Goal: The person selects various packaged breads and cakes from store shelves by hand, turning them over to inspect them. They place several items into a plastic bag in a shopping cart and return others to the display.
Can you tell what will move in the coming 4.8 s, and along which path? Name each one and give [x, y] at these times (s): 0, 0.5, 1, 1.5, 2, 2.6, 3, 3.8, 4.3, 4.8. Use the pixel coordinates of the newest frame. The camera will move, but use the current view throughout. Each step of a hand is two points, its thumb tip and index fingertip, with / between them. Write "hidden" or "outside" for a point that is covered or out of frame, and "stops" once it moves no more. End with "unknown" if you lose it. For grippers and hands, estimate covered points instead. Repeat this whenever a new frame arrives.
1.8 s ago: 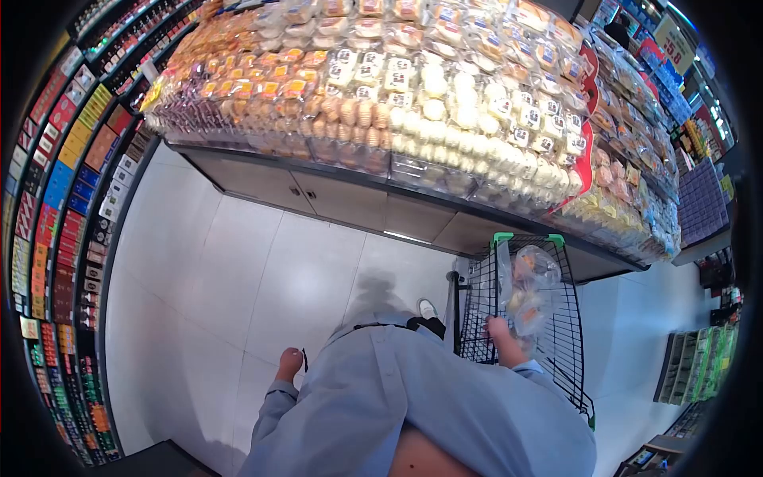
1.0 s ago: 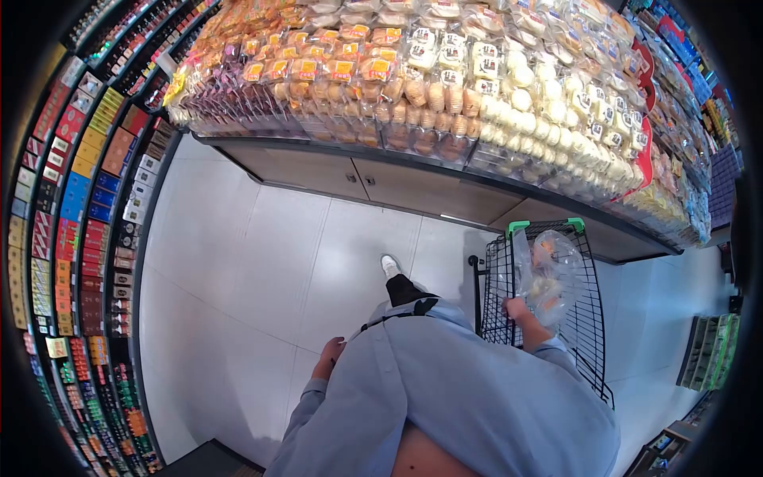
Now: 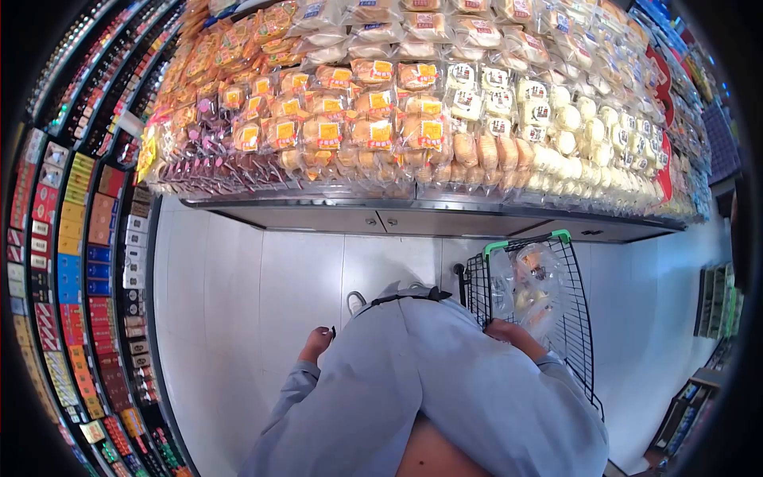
black wire shopping cart with green corners: [533, 312] [502, 333] [478, 335] [476, 318] [462, 315] [443, 292] stops
packaged round bread with orange label: [372, 134] [372, 134] [372, 134] [372, 134] [372, 134] [372, 134] [372, 134] [372, 134] [351, 124] [280, 173]
left hand: [330, 332]/[327, 329] [288, 292]/[288, 290] [301, 279]/[301, 275] [325, 255]/[327, 249] [326, 221]/[335, 211] [363, 190]/[376, 152] [393, 167]/[395, 140] [345, 139]/[351, 101] [325, 137]/[329, 93] [260, 189]/[247, 140]
right hand: [482, 332]/[484, 335] [443, 316]/[452, 317] [415, 329]/[419, 330] [402, 310]/[407, 306] [397, 305]/[406, 309] [448, 159]/[456, 156] [440, 144]/[441, 151] [434, 143]/[452, 143] [439, 152]/[463, 152] [391, 205]/[394, 198]

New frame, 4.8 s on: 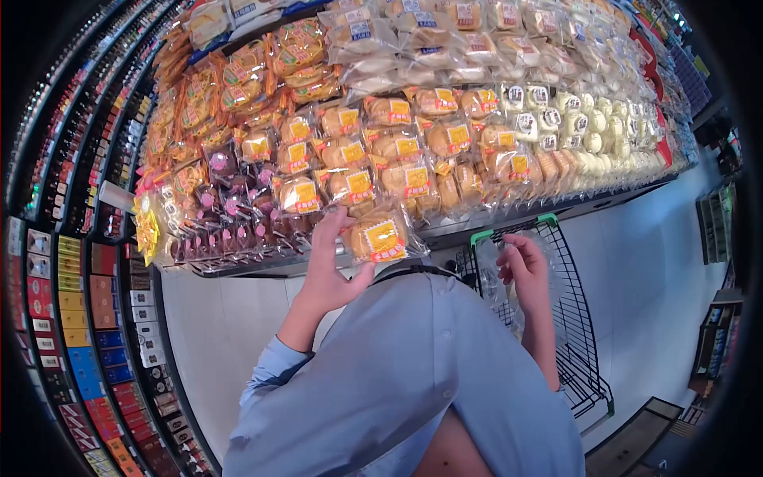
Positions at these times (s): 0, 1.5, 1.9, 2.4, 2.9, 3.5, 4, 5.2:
packaged round bread with orange label: [379, 237] [426, 272] [426, 262] [381, 227] [364, 217] [437, 221] [444, 203] [451, 235]
packaged round bread with orange label: [408, 180] [408, 180] [408, 180] [408, 180] [408, 180] [408, 180] [408, 180] [379, 225]
left hand: [369, 264]/[345, 209] [411, 277]/[418, 272] [410, 270]/[416, 257] [355, 240]/[364, 227] [337, 228]/[342, 212] [388, 247]/[387, 206] [390, 207]/[376, 176] [356, 218]/[376, 216]
right hand: [509, 248]/[505, 239] [456, 270]/[439, 263] [455, 261]/[438, 253] [431, 225]/[421, 213] [410, 216]/[397, 203] [446, 216]/[434, 201] [453, 197]/[433, 185] [471, 225]/[441, 214]

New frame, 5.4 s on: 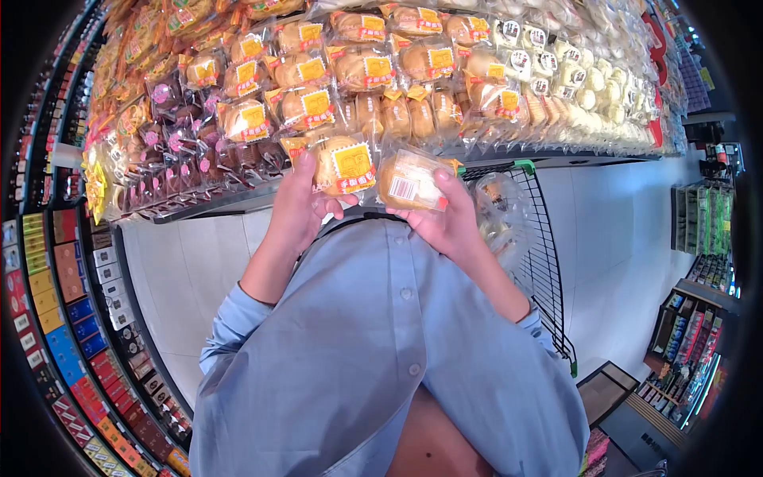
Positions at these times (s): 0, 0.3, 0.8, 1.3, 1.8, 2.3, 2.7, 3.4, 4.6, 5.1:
clear plastic bag: [461, 215] [461, 215] [461, 215] [461, 215] [461, 215] [461, 215] [466, 208] [472, 224] [467, 222] [472, 225]
packaged round bread with orange label: [415, 180] [424, 190] [407, 176] [419, 172] [481, 200] [496, 240] [477, 238] [482, 237] [476, 237] [467, 223]
packaged round bread with orange label: [340, 166] [354, 173] [353, 170] [393, 171] [447, 193] [473, 234] [456, 236] [467, 232] [464, 234] [455, 215]
left hand: [307, 151]/[339, 152] [325, 154]/[352, 157] [367, 196]/[353, 139] [389, 197]/[398, 137] [462, 230]/[472, 153] [503, 227]/[496, 204] [486, 218]/[476, 223] [496, 227]/[482, 231] [495, 225]/[478, 231] [475, 207]/[469, 217]
right hand: [443, 171]/[405, 157] [449, 182]/[415, 168] [426, 169]/[403, 155] [438, 171]/[408, 143] [491, 209]/[468, 175] [511, 242]/[495, 223] [498, 228]/[495, 227] [496, 248]/[489, 251] [489, 246]/[482, 237] [501, 244]/[493, 248]

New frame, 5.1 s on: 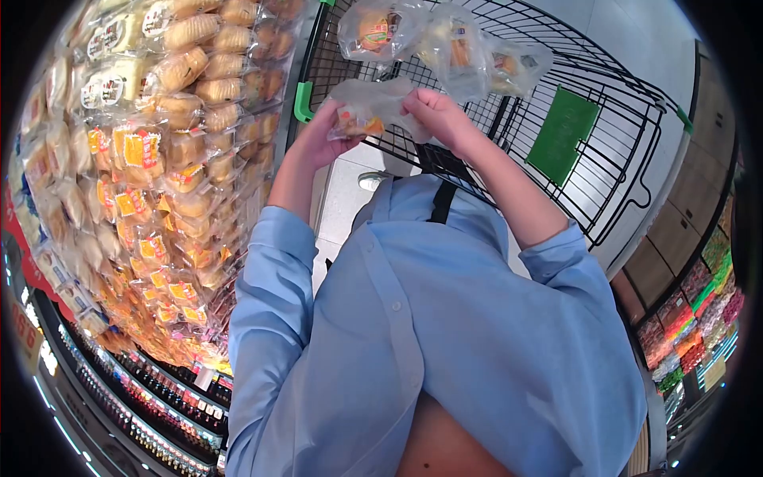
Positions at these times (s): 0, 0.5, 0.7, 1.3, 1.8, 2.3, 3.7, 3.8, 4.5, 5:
clear plastic bag: [373, 107] [369, 107] [363, 105] [335, 111] [349, 131] [332, 154] [199, 458] stops
packaged round bread with orange label: [361, 119] [385, 108] [366, 107] [356, 107] [351, 106] hidden hidden hidden hidden hidden
packaged round bread with orange label: [182, 290] [182, 290] [182, 290] [182, 290] [182, 290] [182, 290] [198, 282] [208, 277] [206, 296] [198, 309]
left hand: [341, 103]/[358, 109] [357, 105]/[318, 96] [352, 112]/[301, 88] [341, 125]/[294, 97] [338, 139]/[300, 111] [296, 235]/[286, 219] [218, 334]/[193, 333] [218, 333]/[191, 329] [206, 333]/[212, 322] [211, 341]/[191, 333]
right hand: [404, 102]/[404, 116] [415, 90]/[409, 102] [417, 99]/[413, 110] [380, 86]/[377, 92] [409, 119]/[415, 126] [389, 103]/[390, 103] [196, 308]/[182, 288] [204, 304]/[193, 286] [182, 311]/[188, 300] [205, 336]/[177, 309]

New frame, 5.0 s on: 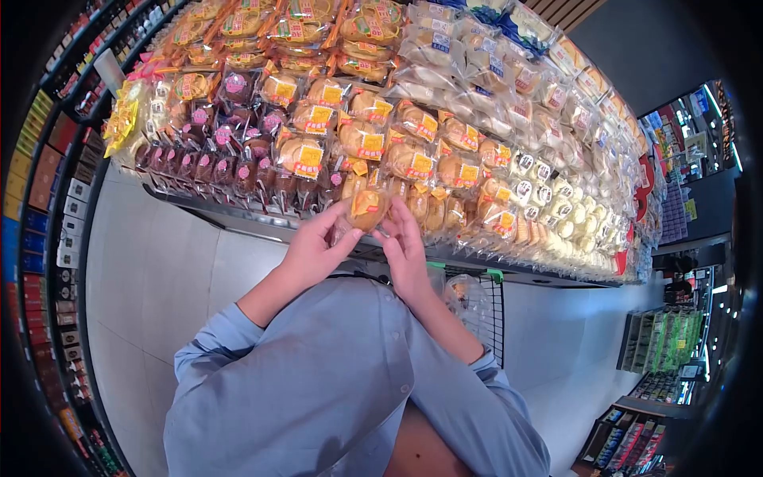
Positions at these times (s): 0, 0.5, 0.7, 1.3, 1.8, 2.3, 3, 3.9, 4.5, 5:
packaged round bread with orange label: [367, 207] [397, 233] [394, 234] [389, 234] [386, 240] [397, 256] [397, 258] [394, 258] hidden hidden
packaged round bread with orange label: [300, 154] [300, 154] [300, 154] [303, 154] [352, 217] [388, 249] [407, 246] [402, 248] [382, 261] [389, 267]
left hand: [359, 232]/[357, 197] [369, 252]/[374, 209] [330, 178]/[304, 134] [316, 171]/[290, 119] [354, 239]/[334, 168] [391, 280]/[392, 210] [369, 161]/[351, 117] [372, 214]/[361, 164] [373, 259]/[372, 218] [388, 261]/[394, 229]
right hand: [383, 237]/[398, 198] [404, 241]/[416, 212] [400, 241]/[410, 211] [393, 239]/[401, 210] [389, 243]/[394, 212] [411, 252]/[390, 221] [435, 255]/[404, 229] [433, 257]/[411, 229] [413, 266]/[397, 237] [420, 273]/[410, 244]

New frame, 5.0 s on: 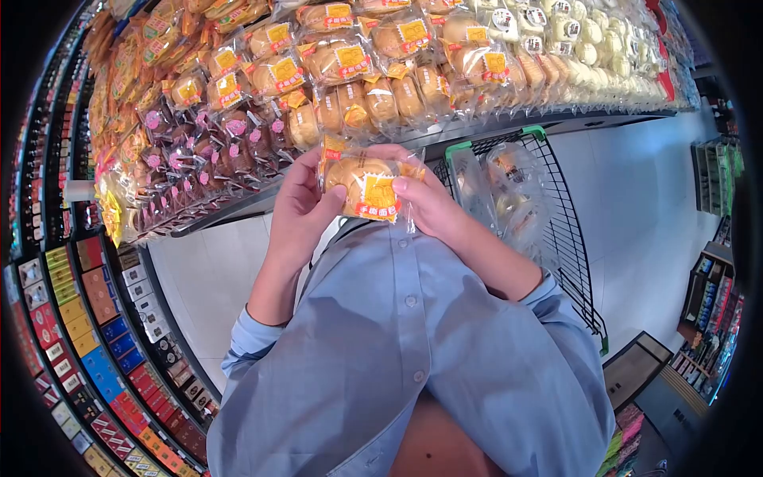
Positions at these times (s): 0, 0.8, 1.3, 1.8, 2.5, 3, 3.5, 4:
clear plastic bag: [472, 188] [472, 188] [472, 188] [472, 188] [500, 186] [490, 192] stops
packaged round bread with orange label: hidden [362, 168] [346, 164] [438, 173] [491, 220] [496, 203] [505, 203] [486, 194]
packaged round bread with orange label: [365, 187] [289, 166] [285, 155] [404, 160] [495, 218] [497, 196] [510, 200] [487, 188]
left hand: [341, 188]/[334, 147] [253, 176]/[302, 137] [257, 171]/[290, 125] [416, 187]/[395, 112] [501, 187]/[496, 171] [486, 172]/[492, 168] [479, 175]/[499, 162] [482, 180]/[504, 166]
right hand: [391, 182]/[367, 151] [371, 169]/[363, 125] [346, 167]/[344, 129] [428, 191]/[443, 150] [514, 223]/[501, 209] [509, 200]/[502, 192] [524, 211]/[518, 203] [481, 192]/[493, 194]

